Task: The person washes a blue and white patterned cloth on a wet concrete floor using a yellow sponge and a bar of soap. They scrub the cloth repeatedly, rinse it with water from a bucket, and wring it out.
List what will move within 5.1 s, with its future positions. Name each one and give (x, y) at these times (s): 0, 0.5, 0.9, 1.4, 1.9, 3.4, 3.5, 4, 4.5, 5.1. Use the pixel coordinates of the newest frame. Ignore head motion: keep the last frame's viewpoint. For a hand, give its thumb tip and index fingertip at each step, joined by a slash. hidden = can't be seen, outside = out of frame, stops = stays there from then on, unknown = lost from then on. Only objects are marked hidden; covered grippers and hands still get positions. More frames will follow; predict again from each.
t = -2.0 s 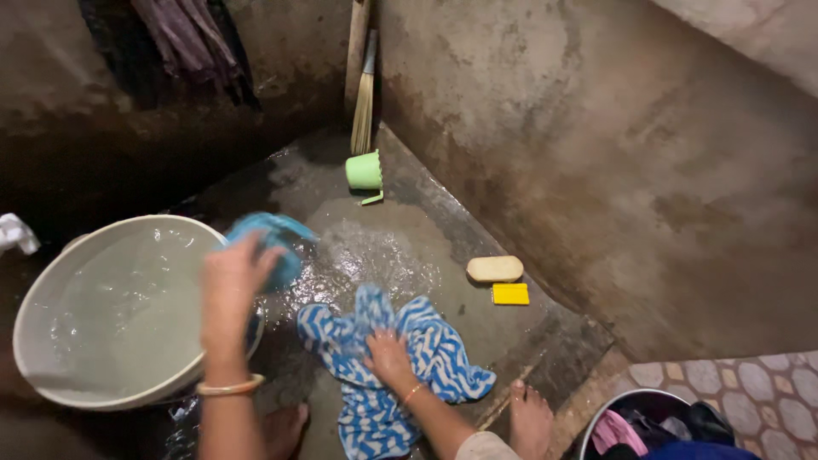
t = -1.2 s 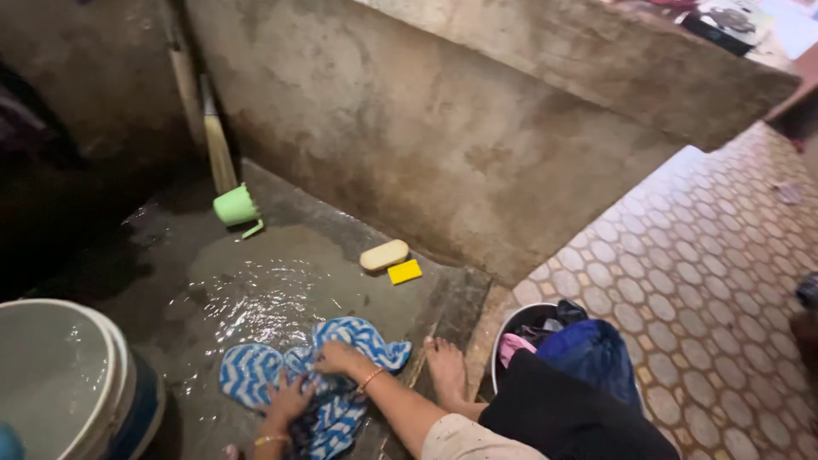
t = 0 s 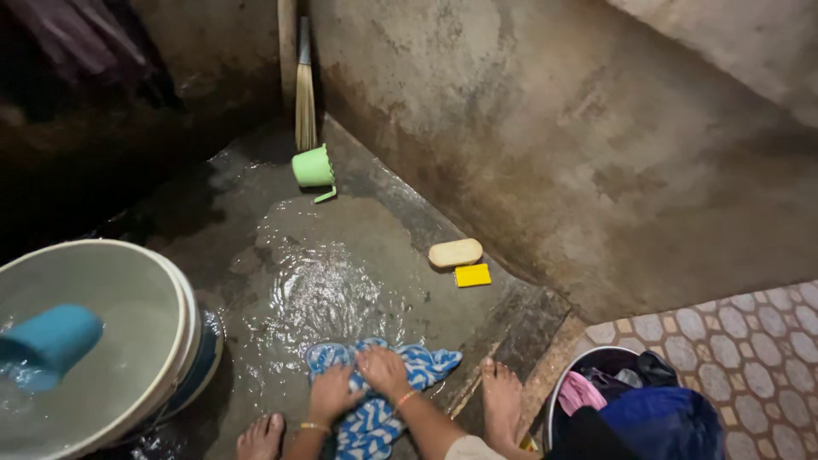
blue and white chevron cloth: (374, 394) (347, 370) (327, 298) (324, 291) (326, 294) (318, 266) stops
yellow soap bar: (472, 275) (472, 275) (472, 275) (472, 275) (472, 275) (461, 277) (460, 274) (354, 329) (379, 319) (383, 311)
left hand: (366, 391)/(352, 366) (280, 312)/(259, 296) (300, 303)/(291, 304) (378, 446)/(363, 410) (369, 411)/(354, 393) (326, 394)/(321, 369) (325, 386)/(321, 369) (332, 381)/(318, 372) (326, 378)/(315, 370) (323, 371)/(315, 369)
right hand: (355, 354)/(364, 361) (375, 290)/(373, 283) (385, 288)/(391, 270) (391, 378)/(396, 374) (403, 328)/(411, 323) (456, 288)/(461, 256) (457, 287)/(463, 261) (356, 340)/(354, 317) (366, 340)/(373, 324) (369, 335)/(374, 314)

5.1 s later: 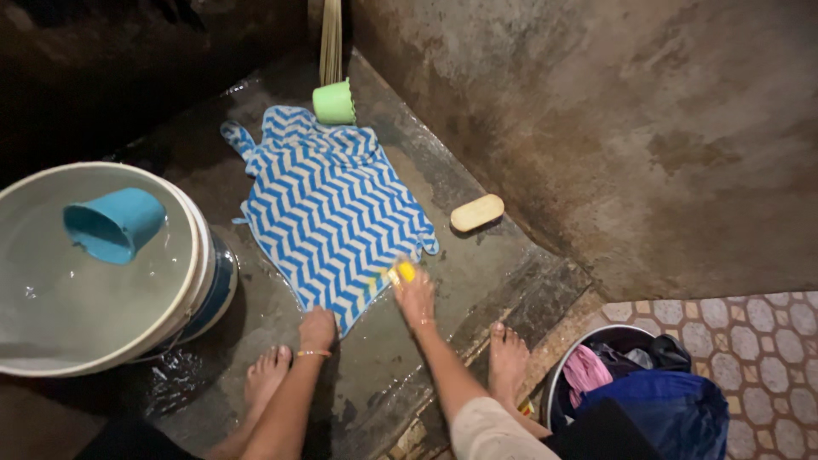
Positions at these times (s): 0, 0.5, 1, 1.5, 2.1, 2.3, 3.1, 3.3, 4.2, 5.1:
yellow soap bar: (403, 272) (368, 311) (403, 267) (337, 256) stops
cream oval scrub brush: (477, 213) (477, 213) (477, 213) (480, 217) (383, 292) (379, 299) (405, 268) (410, 269) (421, 265) (412, 262)
left hand: (338, 326)/(330, 323) (336, 326)/(329, 321) (340, 328)/(331, 324) (333, 319)/(331, 320) (358, 322)/(366, 302) stops
right hand: (386, 295)/(393, 274) (373, 312)/(367, 298) (386, 285)/(397, 268) (471, 221)/(463, 202) (378, 302)/(376, 281) (386, 293)/(384, 275) (395, 275)/(403, 278) (394, 285)/(395, 270) (406, 285)/(411, 263) (398, 281)/(414, 268)

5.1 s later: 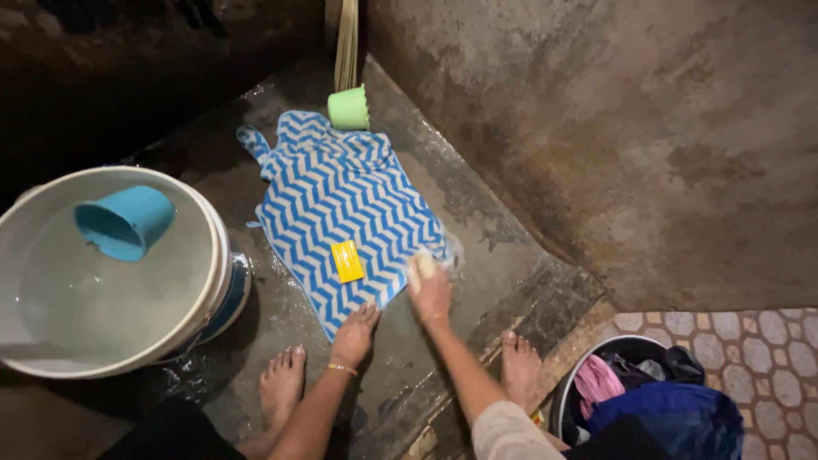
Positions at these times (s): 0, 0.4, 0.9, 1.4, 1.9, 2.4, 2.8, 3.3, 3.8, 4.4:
blue and white chevron cloth: (344, 220) (341, 230) (348, 213) (339, 216) (338, 218) (343, 218) (342, 216) (343, 210) (351, 254) (348, 251)
yellow soap bar: (348, 261) (348, 261) (348, 261) (337, 256) (342, 262) (349, 251) (377, 203) (406, 216) (365, 336) (355, 325)
cream oval scrub brush: (422, 270) (466, 251) (501, 260) stops
left hand: (366, 330)/(375, 312) (365, 331)/(375, 312) (372, 340)/(367, 311) (383, 360)/(374, 326) (383, 363)/(382, 326) (382, 363)/(384, 326) (376, 326)/(373, 297) (387, 259)/(383, 265) (406, 393)/(400, 381) (345, 306)/(321, 284)
right hand: (407, 288)/(424, 275) (453, 259)/(464, 236) (368, 266)/(373, 244) (341, 283)/(327, 270) (346, 284)/(337, 276) (356, 277)/(351, 266) (379, 224)/(384, 206) (405, 240)/(411, 215) (374, 358)/(357, 324) (362, 355)/(353, 315)

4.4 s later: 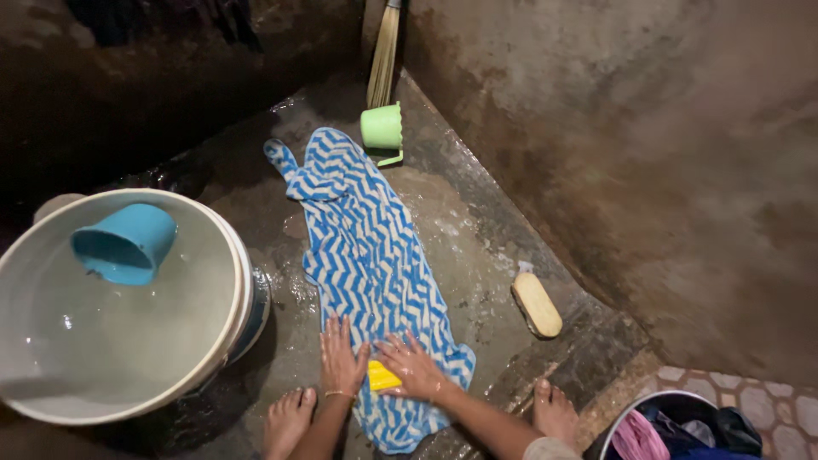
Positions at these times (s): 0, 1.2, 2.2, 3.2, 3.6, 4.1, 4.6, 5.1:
blue and white chevron cloth: (373, 281) (379, 273) (389, 301) (400, 315) (394, 314) (404, 319) stops
yellow soap bar: (382, 376) (376, 334) (480, 265) (368, 335) (430, 257) (361, 347) (346, 333) (394, 275)
left hand: (367, 341)/(343, 315) (341, 288)/(320, 269) (377, 349)/(360, 342) (369, 235)/(350, 216) (354, 327)/(335, 310) (382, 382)/(372, 375) (396, 375)/(385, 373) (389, 375)/(381, 374)
right hand: (382, 397)/(374, 352) (385, 353)/(374, 324) (466, 271)/(492, 254) (367, 359)/(356, 336) (420, 268)/(421, 249) (369, 357)/(353, 342) (357, 341)/(342, 320) (403, 280)/(396, 261)

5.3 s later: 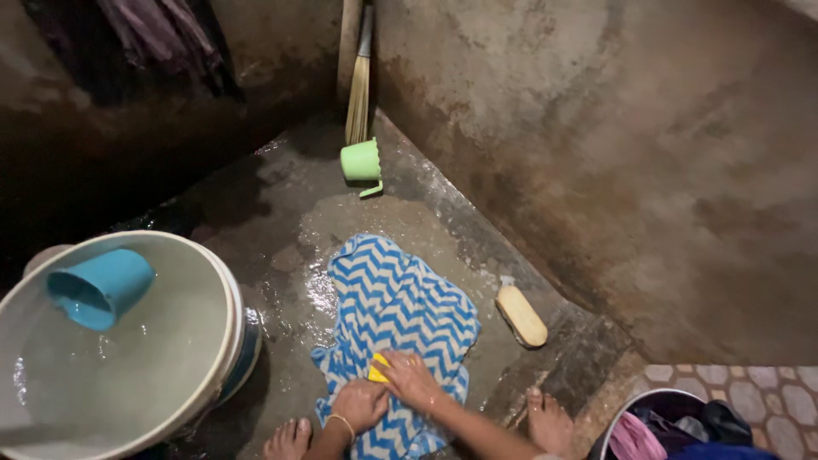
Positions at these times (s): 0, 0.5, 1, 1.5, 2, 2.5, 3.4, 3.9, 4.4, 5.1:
blue and white chevron cloth: (399, 342) (390, 350) (387, 362) (391, 406) (392, 424) (357, 290) (371, 289) (367, 273) (367, 279) (364, 285)
yellow soap bar: (380, 368) (493, 304) (479, 289) stops
cream oval scrub brush: (521, 316) (521, 316) (521, 316) (521, 316) (521, 316) (521, 316) (515, 291) (513, 293) (409, 310) (370, 331)
left hand: (384, 396)/(376, 398) (343, 303)/(326, 301) (380, 314)/(370, 309) (392, 385)/(382, 344) (367, 399)/(376, 366) (345, 249)/(327, 228) (408, 369)/(404, 342) (419, 240)/(409, 215) (406, 386)/(393, 354) (409, 448)/(405, 401)
right hand: (389, 378)/(375, 359) (454, 285)/(462, 280) (388, 318)/(396, 300) (406, 367)/(415, 343) (406, 370)/(413, 342) (420, 235)/(428, 222) (493, 307)/(507, 301) (496, 294)/(521, 272) (397, 326)/(412, 294) (365, 348)/(352, 324)

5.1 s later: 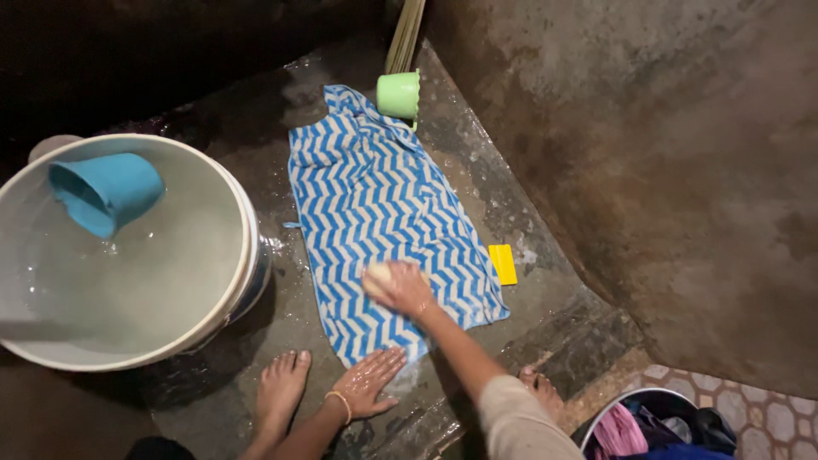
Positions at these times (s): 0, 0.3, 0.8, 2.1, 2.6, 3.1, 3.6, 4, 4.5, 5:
blue and white chevron cloth: (383, 233) (390, 226) (388, 240) (398, 238) (392, 232) (389, 232) (389, 231) (385, 232) (384, 215) (387, 217)
cream oval scrub brush: (380, 281) (374, 306) (394, 228) (417, 265) (417, 264) (420, 264) (418, 266) (342, 298) (321, 258) (324, 294)
left hand: (398, 400)/(403, 356) (400, 386)/(403, 345) (382, 334)/(378, 329) (348, 333)/(346, 327) (362, 349)/(363, 345) (324, 227)/(319, 230) (318, 244)/(317, 243) (376, 378)/(375, 340) (384, 398)/(391, 349) (383, 396)/(391, 352)
right hand: (371, 297)/(364, 270) (366, 322)/(359, 295) (381, 244)/(389, 219) (406, 285)/(416, 253) (408, 285)/(419, 252) (409, 281)/(419, 248) (405, 281)/(418, 249) (345, 312)/(336, 280) (322, 276)/(303, 260) (325, 310)/(306, 294)

